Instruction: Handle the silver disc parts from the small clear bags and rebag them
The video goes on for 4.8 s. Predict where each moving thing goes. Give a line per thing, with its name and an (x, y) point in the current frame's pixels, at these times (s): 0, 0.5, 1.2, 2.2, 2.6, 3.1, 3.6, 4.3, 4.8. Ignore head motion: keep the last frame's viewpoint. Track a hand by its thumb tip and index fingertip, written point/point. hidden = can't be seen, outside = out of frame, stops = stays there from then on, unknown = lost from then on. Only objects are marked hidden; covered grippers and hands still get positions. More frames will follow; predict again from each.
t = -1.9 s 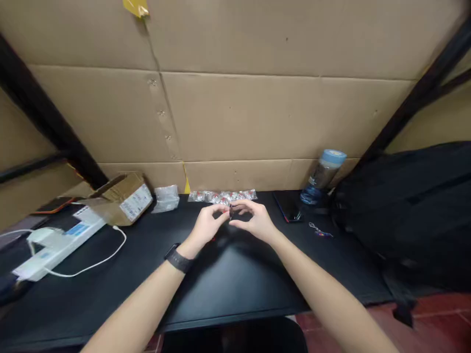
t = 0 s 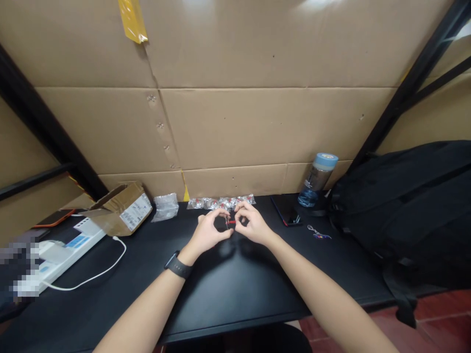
silver disc: (228, 222) (222, 256) stops
silver disc: hidden hidden (258, 224) (227, 218) (227, 217) (227, 218) (235, 227) (240, 231) (242, 232)
small clear zip bag: hidden hidden hidden hidden hidden hidden (168, 203) (202, 205) (226, 223)
small red peg: (232, 223) (222, 255) (222, 255) (222, 255) (222, 255) (222, 255) (222, 255) (222, 255) hidden
left hand: (232, 231)/(231, 216) (216, 219)/(219, 215) (217, 229)/(215, 230) (228, 219)/(229, 220) (225, 218)/(227, 218) (230, 220)/(230, 223) (182, 215)/(186, 208) (200, 209)/(203, 209) (228, 255)/(228, 258)
right hand: (238, 225)/(238, 225) (247, 216)/(246, 217) (261, 233)/(255, 224) (229, 229)/(229, 214) (230, 225)/(229, 218) (234, 221)/(230, 222) (240, 219)/(238, 222) (248, 229)/(241, 229) (248, 230)/(246, 232)

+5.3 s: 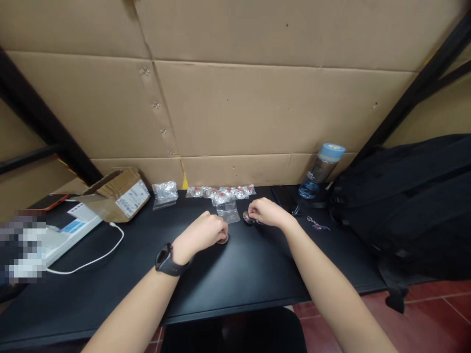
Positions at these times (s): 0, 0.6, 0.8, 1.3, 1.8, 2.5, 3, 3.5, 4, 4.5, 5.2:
silver disc: (229, 245) (234, 244) (243, 236) (244, 236) (225, 201) (233, 203) (249, 210) (251, 211) (245, 215) (237, 217) (233, 210)
silver disc: (249, 218) (249, 219) (249, 218) (249, 219) (241, 199) (236, 202) (251, 208) (253, 210) (246, 213) (238, 215) (234, 209)
small red peg: hidden (233, 248) (243, 233) hidden hidden (227, 203) hidden hidden hidden hidden hidden
right hand: (253, 215)/(252, 217) (252, 216)/(251, 218) (253, 216)/(251, 218) (252, 217)/(251, 219) (243, 198)/(244, 201) (238, 199)/(233, 193) (250, 218)/(241, 207) (253, 220)/(246, 210) (251, 220)/(245, 214) (241, 218)/(240, 215) (242, 214)/(240, 214)

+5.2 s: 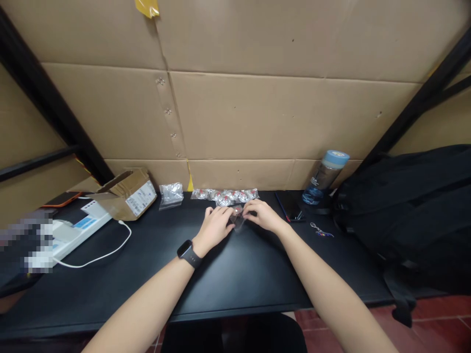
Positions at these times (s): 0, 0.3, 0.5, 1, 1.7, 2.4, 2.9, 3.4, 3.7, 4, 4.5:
silver disc: (237, 213) (238, 212) (238, 214) (222, 208) (201, 200) (201, 201) hidden hidden hidden hidden hidden
silver disc: (238, 212) (240, 212) (240, 214) (223, 208) (202, 200) (203, 201) hidden hidden hidden hidden hidden
silver disc: hidden hidden hidden hidden (262, 218) (251, 212) (234, 208) (233, 208) (234, 210) (237, 221) (240, 227)
small clear zip bag: (238, 218) (238, 209) (239, 210) (235, 214) (201, 200) (201, 201) (201, 201) (201, 201) (201, 201) (201, 201) hidden
small red peg: hidden hidden hidden hidden hidden (232, 215) (230, 208) (228, 208) (231, 209) (235, 215) (241, 224)
left hand: (232, 223)/(235, 219) (232, 215)/(230, 217) (230, 218)/(231, 212) (232, 221)/(233, 218) (207, 204)/(200, 202) (231, 215)/(231, 213) (234, 209)/(234, 212) (230, 211)/(232, 212) (232, 210)/(233, 213) (223, 209)/(225, 209) (218, 217)/(219, 221)
right hand: (245, 217)/(243, 217) (245, 211)/(244, 209) (244, 214)/(241, 204) (239, 217)/(237, 217) (261, 229)/(255, 215) (252, 220)/(247, 209) (237, 221)/(236, 203) (234, 220)/(235, 205) (238, 212)/(236, 211) (240, 215)/(240, 218) (264, 233)/(259, 219)

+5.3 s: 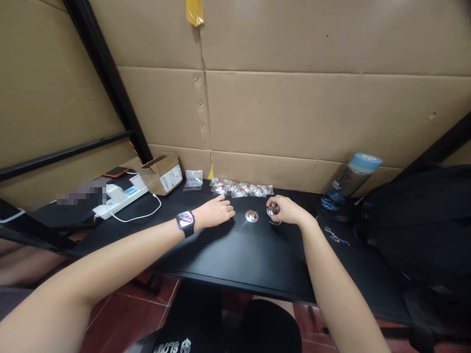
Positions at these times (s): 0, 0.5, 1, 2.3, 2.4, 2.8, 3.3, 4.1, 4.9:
silver disc: (252, 216) (252, 216) (252, 216) (252, 216) (252, 216) (251, 216) (250, 216) (242, 202) (244, 205)
silver disc: (272, 211) (255, 195) (245, 197) (247, 200) (247, 200) (246, 209) (241, 207) (240, 202) (243, 205)
small red peg: hidden (248, 194) (242, 198) (244, 201) (244, 202) (245, 209) hidden hidden (238, 204)
left hand: (231, 215)/(227, 218) (246, 197)/(247, 195) (243, 200)/(243, 201) (244, 202)/(244, 204) (242, 198)/(242, 200) (245, 211)/(245, 213) (238, 205)/(240, 208) (243, 203)/(244, 202) (216, 188)/(218, 187)
right hand: (275, 218)/(268, 209) (257, 204)/(256, 190) (246, 207)/(247, 192) (249, 203)/(248, 205) (249, 204)/(249, 206) (248, 209)/(248, 210) (253, 215)/(251, 216) (245, 200)/(246, 202) (246, 200)/(245, 197)

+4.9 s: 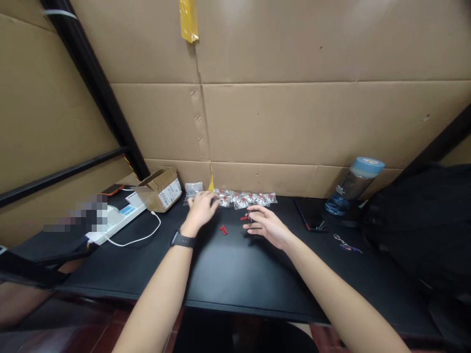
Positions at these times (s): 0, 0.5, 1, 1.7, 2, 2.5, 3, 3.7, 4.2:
silver disc: (249, 219) (258, 211) (266, 208) (271, 215) (265, 227) (257, 227) (253, 224) (251, 219) (250, 219)
silver disc: (248, 219) (256, 211) (264, 207) (269, 215) (264, 228) (256, 228) (251, 224) (250, 218) (247, 219)
small clear zip bag: hidden (192, 196) (199, 189) (251, 220) (248, 219) (245, 217) (247, 218) (252, 223) (249, 216)
small red peg: (244, 219) (252, 212) (260, 207) (270, 213) (265, 225) hidden hidden hidden hidden
left hand: (218, 202)/(220, 201) (188, 200)/(189, 199) (202, 194)/(203, 193) (249, 239)/(255, 234) (248, 241)/(261, 232) (243, 238)/(260, 237) (240, 239)/(258, 236) (246, 225)/(245, 222) (242, 218)/(242, 210)
right hand: (251, 214)/(250, 210) (258, 210)/(257, 204) (265, 207)/(264, 199) (270, 224)/(265, 210) (265, 237)/(265, 228) (260, 233)/(259, 227) (255, 224)/(256, 217) (258, 223)/(255, 221) (258, 219)/(255, 210)

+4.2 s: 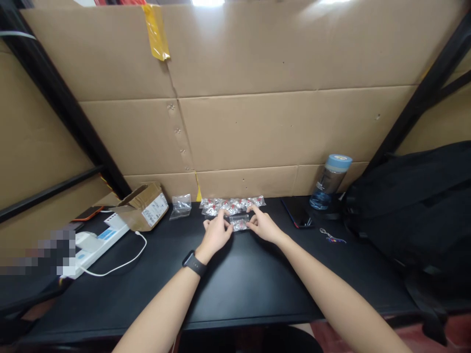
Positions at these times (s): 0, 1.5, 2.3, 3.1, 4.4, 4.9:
silver disc: (240, 225) (249, 215) (249, 215) hidden hidden hidden
silver disc: (238, 225) (247, 215) (247, 215) hidden hidden hidden
silver disc: hidden (271, 230) (271, 223) (238, 217) (240, 220) (237, 217)
small clear zip bag: (239, 222) (249, 214) (249, 214) hidden hidden hidden
small red peg: hidden (217, 242) (232, 224) (235, 218) stops
left hand: (232, 225)/(232, 216) (216, 241)/(218, 237) (233, 227)/(233, 224) (235, 221)/(236, 221) stops
right hand: (248, 223)/(244, 214) (261, 225)/(258, 214) (273, 232)/(263, 221) (239, 229)/(239, 214) (238, 226)/(239, 222) (238, 224)/(238, 215)

